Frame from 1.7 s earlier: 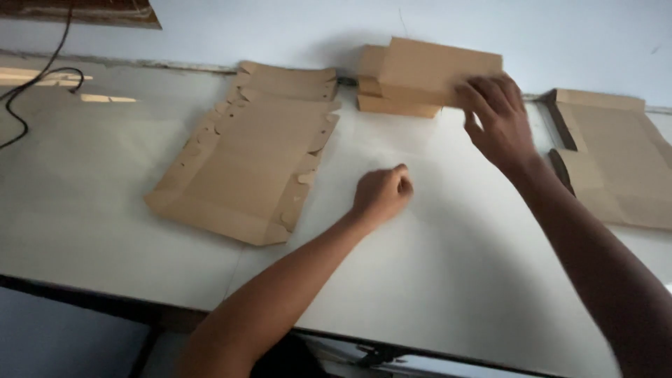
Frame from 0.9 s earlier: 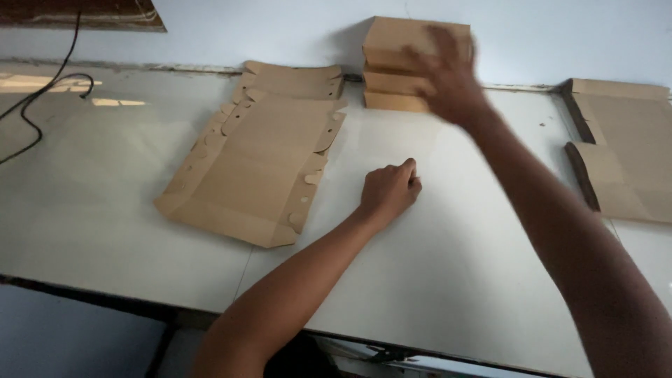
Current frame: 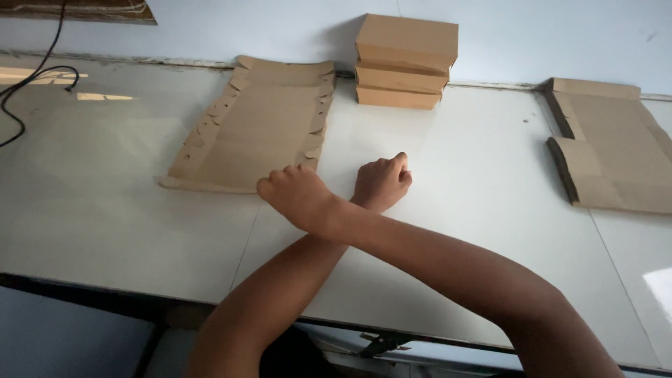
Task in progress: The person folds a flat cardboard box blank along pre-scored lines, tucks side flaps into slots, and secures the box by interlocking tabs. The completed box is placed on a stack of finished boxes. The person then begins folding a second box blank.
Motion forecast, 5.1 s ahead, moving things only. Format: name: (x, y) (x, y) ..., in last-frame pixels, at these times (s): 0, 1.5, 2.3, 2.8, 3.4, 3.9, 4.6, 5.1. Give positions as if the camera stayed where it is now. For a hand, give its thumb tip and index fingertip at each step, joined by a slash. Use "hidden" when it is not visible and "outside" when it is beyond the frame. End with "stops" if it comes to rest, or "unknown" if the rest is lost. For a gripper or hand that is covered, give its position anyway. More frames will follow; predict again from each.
die-cut cardboard box blank: (262, 126) hidden (468, 192) (460, 191) (454, 192) (455, 195) (459, 199) (455, 206)
left hand: (406, 176)/(400, 180) (397, 154)/(394, 151) (450, 199)/(450, 196) (441, 235)/(441, 215) (442, 240)/(439, 207) (450, 269)/(450, 218) (440, 208)/(440, 212) (432, 201)/(436, 180)

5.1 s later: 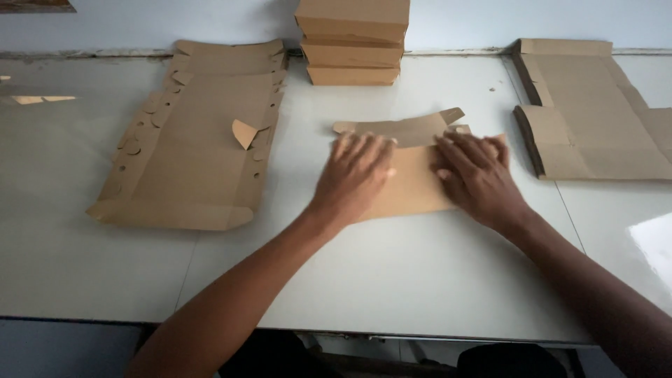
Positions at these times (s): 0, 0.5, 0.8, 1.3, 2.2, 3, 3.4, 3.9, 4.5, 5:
die-cut cardboard box blank: (412, 173) (409, 179) (410, 182) (410, 182) (408, 184) (378, 210) (386, 211) (419, 240) (418, 242) (423, 246)
left hand: (388, 170)/(391, 148) (411, 185)/(414, 154) (405, 186)/(405, 159) (419, 207)/(414, 175) (395, 228)/(390, 172) (350, 155)/(351, 131) (348, 150)/(333, 121) (349, 153)/(348, 147) (386, 186)/(386, 148) (359, 161)/(351, 157)
right hand: (435, 174)/(438, 137) (433, 179)/(443, 155) (431, 181)/(429, 164) (415, 204)/(411, 163) (430, 234)/(422, 167) (409, 311)/(397, 260) (443, 320)/(447, 314) (401, 169)/(394, 129) (400, 179)/(390, 149) (429, 156)/(426, 150)

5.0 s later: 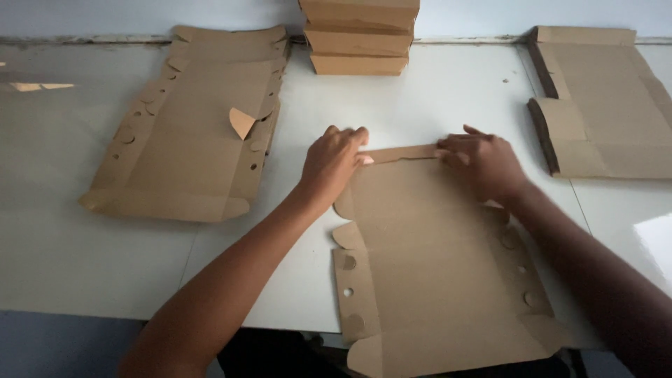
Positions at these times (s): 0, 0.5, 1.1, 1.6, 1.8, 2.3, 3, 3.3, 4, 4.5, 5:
die-cut cardboard box blank: (433, 250) (424, 233) (425, 212) (406, 200) (406, 199) (411, 201) (410, 206) (408, 198) (415, 181) (417, 191) (417, 192)
left hand: (367, 160)/(359, 156) (369, 142)/(362, 143) (397, 166)/(385, 162) (405, 204)/(393, 160) (403, 209)/(399, 160) (407, 216)/(396, 152) (366, 229)/(362, 159) (366, 149)/(360, 149) (347, 132)/(339, 77) (385, 169)/(385, 137) (382, 172)/(382, 140)
right hand: (441, 156)/(437, 149) (452, 134)/(452, 132) (464, 165)/(455, 158) (425, 195)/(416, 187) (434, 208)/(416, 194) (412, 197)/(414, 150) (457, 215)/(445, 157) (490, 149)/(485, 148) (401, 261)/(382, 217) (384, 295)/(335, 281) (386, 297)/(394, 292)

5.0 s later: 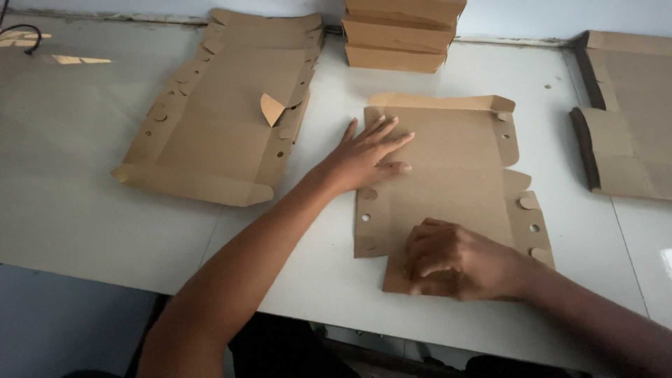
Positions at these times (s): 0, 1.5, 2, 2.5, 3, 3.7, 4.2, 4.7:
die-cut cardboard box blank: (446, 193) (444, 185) (450, 196) (455, 197) stops
left hand: (410, 169)/(412, 137) (385, 191)/(370, 143) (414, 188)/(398, 170) (408, 236)/(434, 186) (420, 211)/(441, 181) (420, 208)/(434, 171) (409, 208)/(381, 157) (407, 204)/(429, 147)
right hand: (406, 296)/(414, 292) (394, 262)/(388, 259) (378, 296)/(381, 286) (381, 294)/(398, 294) (400, 296)/(388, 245) (392, 302)/(390, 256) (398, 281)/(401, 263) (397, 280)/(401, 263)

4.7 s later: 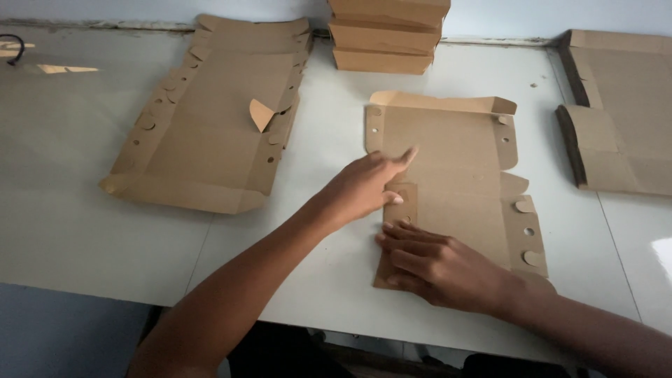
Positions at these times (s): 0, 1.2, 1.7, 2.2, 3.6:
die-cut cardboard box blank: (446, 192) (438, 204) (433, 205) (434, 205) (449, 221)
left hand: (398, 205)/(418, 148) (367, 133)/(350, 117) (351, 133)/(346, 97) (359, 125)/(348, 110) (393, 179)/(399, 144)
right hand: (389, 281)/(393, 265) (391, 324)/(382, 296) (396, 326)/(380, 296) (392, 321)/(383, 297) (390, 317)/(382, 299)

